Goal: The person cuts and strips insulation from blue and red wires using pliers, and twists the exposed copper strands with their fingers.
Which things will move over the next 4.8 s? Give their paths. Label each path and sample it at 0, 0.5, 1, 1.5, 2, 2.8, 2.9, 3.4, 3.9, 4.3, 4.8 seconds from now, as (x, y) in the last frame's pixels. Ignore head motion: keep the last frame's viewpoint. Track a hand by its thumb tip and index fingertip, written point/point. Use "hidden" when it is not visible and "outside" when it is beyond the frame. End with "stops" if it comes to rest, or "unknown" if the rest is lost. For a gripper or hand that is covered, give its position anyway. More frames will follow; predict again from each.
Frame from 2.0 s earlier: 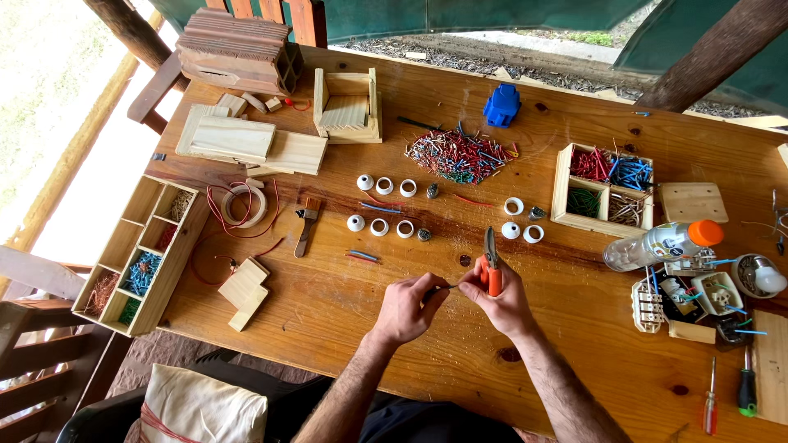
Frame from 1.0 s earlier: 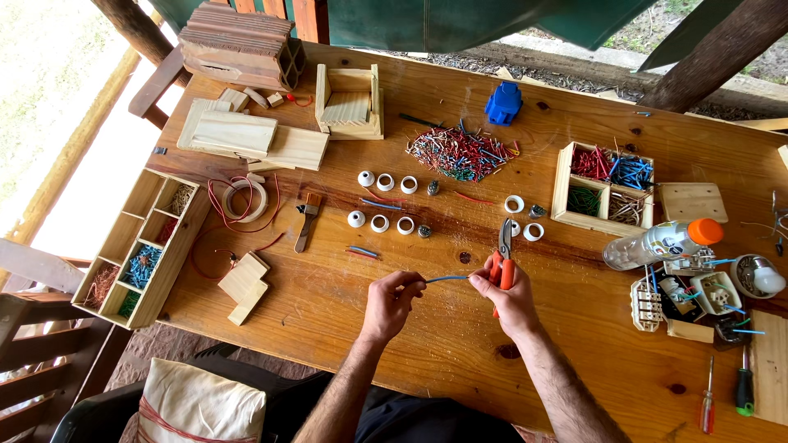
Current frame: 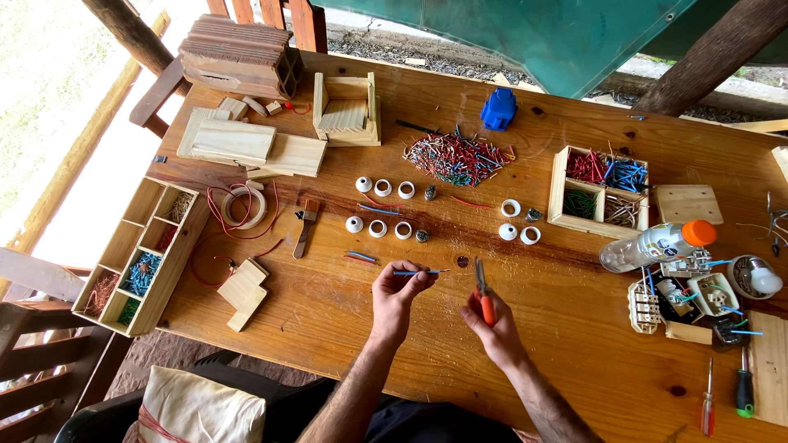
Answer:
orange-handled pliers: (484, 297) (469, 310) (471, 312) (478, 317) stops
short blue wire: (416, 272) (427, 281) (434, 283) (439, 289) stops
left hand: (423, 272)/(420, 270) (437, 284)/(426, 281) (448, 284)/(446, 284) (451, 290)/(450, 295) stops
right hand: (462, 308)/(466, 305) (450, 319)/(462, 316) (458, 322)/(470, 321) (464, 330)/(474, 325) (470, 331)/(471, 325) (471, 331)/(474, 323) (470, 330)/(474, 323) (470, 329)/(476, 325) (468, 332)/(476, 325) (472, 331)/(473, 315) (471, 328)/(476, 317)

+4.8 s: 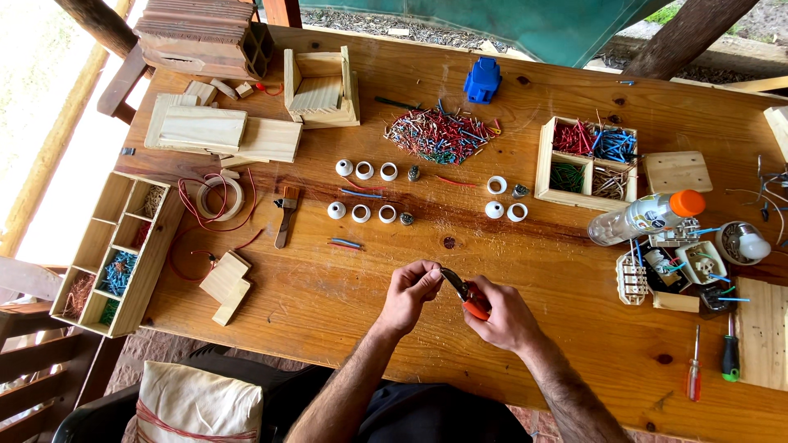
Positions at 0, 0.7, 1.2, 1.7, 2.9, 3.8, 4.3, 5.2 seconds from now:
orange-handled pliers: (469, 298) (473, 295) (474, 296) (479, 291) (491, 286) (472, 288) (466, 296) (466, 298)
left hand: (439, 270)/(441, 279) (440, 269)/(442, 277) (439, 268)/(444, 277) (431, 263)/(438, 266) (427, 266)/(428, 261) (424, 264)/(431, 265) (428, 268)/(431, 269) (433, 274)/(434, 278)
right hand: (460, 309)/(465, 298) (466, 307)/(469, 293) (465, 309)/(470, 291) (473, 307)/(474, 297) (459, 288)/(462, 278) (457, 296)/(460, 296) (457, 306)/(464, 301) (459, 309)/(462, 299)

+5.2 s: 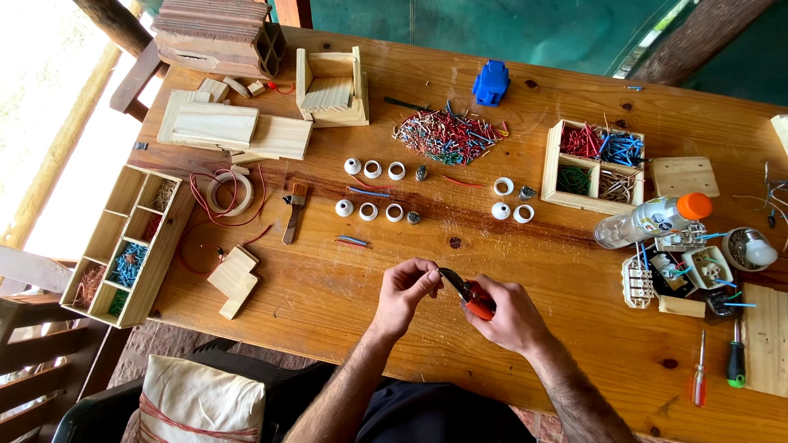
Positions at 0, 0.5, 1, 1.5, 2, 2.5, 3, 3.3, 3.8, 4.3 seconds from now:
orange-handled pliers: (472, 298) (470, 294) (475, 292) (475, 292) (484, 279) (505, 273) (492, 274) (495, 275) (505, 279) (486, 283)
short blue wire: (432, 271) (432, 269) (428, 265) (437, 287) (440, 277) (447, 271) (446, 279) stops
left hand: (439, 272)/(440, 277) (436, 269)/(438, 273) (430, 268)/(432, 268) (433, 277)/(431, 275) (429, 266)/(428, 265) (424, 266)/(426, 271) (445, 283)/(447, 276) (445, 287)/(445, 281) (438, 288)/(434, 283) (446, 285)/(452, 275)
right hand: (464, 308)/(468, 298) (461, 305)/(463, 300) (459, 304)/(467, 300) (451, 310)/(459, 306) (454, 290)/(461, 288) (471, 277)/(481, 271) (462, 279)/(473, 274) (464, 281)/(477, 281) (471, 281)/(484, 280) (460, 285)/(473, 281)

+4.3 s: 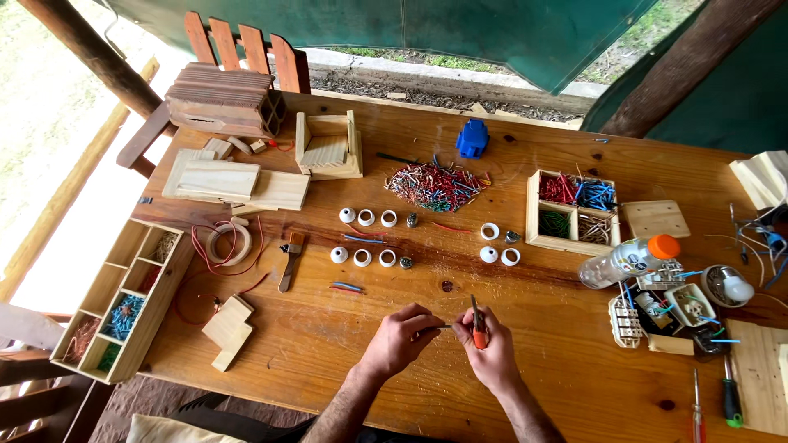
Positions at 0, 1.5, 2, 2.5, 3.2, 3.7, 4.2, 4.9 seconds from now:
orange-handled pliers: (478, 327) (471, 341) (468, 335) (468, 339) (476, 343) (470, 337) (477, 342) (482, 344)
short blue wire: (441, 326) (437, 316) (434, 314) (439, 318) (437, 339) (443, 315) (446, 328) (441, 346)
left hand: (438, 331)/(444, 321) (449, 317)/(446, 317) (447, 317)/(440, 312) (440, 321)/(443, 325) (449, 327)/(451, 338) (448, 315)/(438, 325) (454, 323)/(460, 336) (454, 328)/(459, 335)
right hand: (453, 330)/(465, 327) (453, 348)/(465, 339) (454, 345)/(465, 340) (457, 349)/(465, 345) (464, 357)/(463, 346) (459, 354)/(474, 355) (466, 360)/(476, 359) (469, 362)/(472, 360)

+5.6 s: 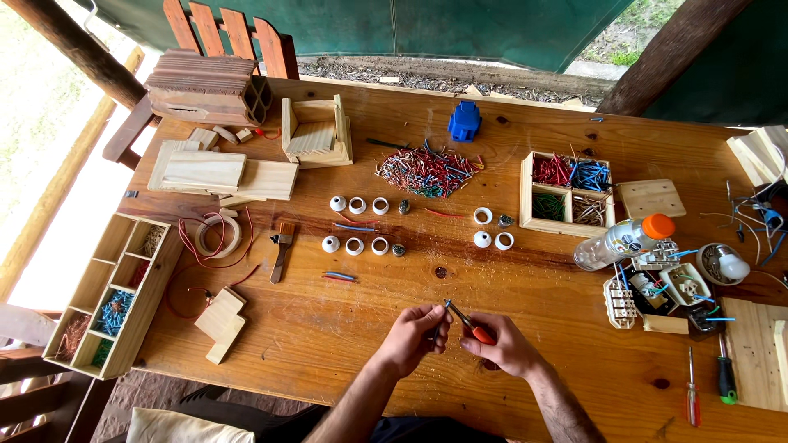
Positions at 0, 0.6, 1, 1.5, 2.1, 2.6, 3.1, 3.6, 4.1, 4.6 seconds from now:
orange-handled pliers: (475, 329) (470, 328) (467, 326) (467, 326) (468, 328) (467, 327) (461, 326) (459, 329) (471, 331) (470, 332)
short blue wire: (438, 325) (432, 313) (432, 313) (436, 306) (438, 304) (440, 300) (443, 295) stops
left hand: (444, 309)/(448, 321) (446, 312)/(448, 317) (437, 306)/(439, 318) (438, 309)/(438, 316) (441, 304)/(451, 317) (439, 302)/(448, 318) (439, 298)/(445, 316) (437, 295)/(428, 320) (433, 293)/(422, 318) (436, 295)/(444, 318)
right hand: (459, 344)/(474, 345) (456, 345)/(471, 347) (452, 341)/(468, 343) (450, 341)/(470, 343) (454, 346)/(467, 345) (452, 348)/(462, 346) (444, 347)/(439, 330) (442, 349)/(447, 337) (454, 350)/(449, 338) (468, 353)/(468, 338)

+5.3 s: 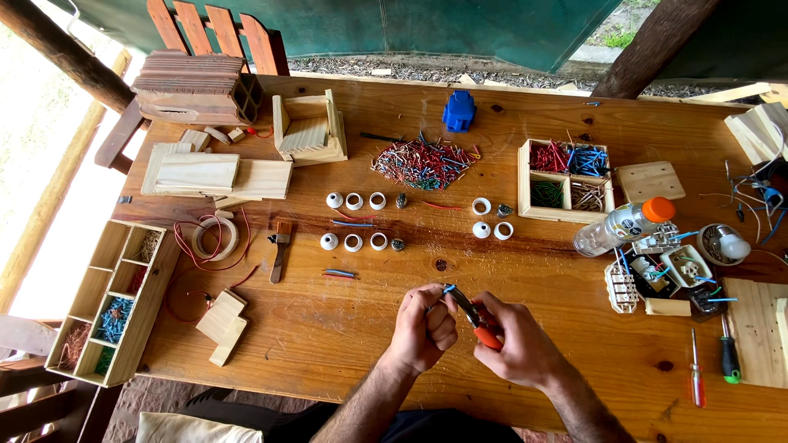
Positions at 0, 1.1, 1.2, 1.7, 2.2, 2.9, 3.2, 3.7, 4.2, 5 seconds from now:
orange-handled pliers: (478, 322) (474, 312) (479, 316) (478, 312) (474, 313) (475, 324) (470, 318) (463, 313) (491, 313) (503, 302)
left hand: (439, 288)/(450, 309) (444, 285)/(442, 287) (444, 289)/(442, 297) (448, 293)/(442, 291) (442, 285)/(443, 305) (440, 299)/(441, 310) (448, 304)/(444, 305) (441, 290)/(436, 298) (441, 294)/(449, 286) (442, 299)/(445, 297)
right hand: (481, 343)/(476, 329) (476, 337)/(489, 331) (480, 340)/(492, 333) (479, 339)/(489, 335) (470, 337)/(476, 334) (471, 344)/(479, 340) (471, 347)/(479, 341) (462, 341)/(470, 334) (469, 341)/(476, 333) (497, 316)/(510, 307)

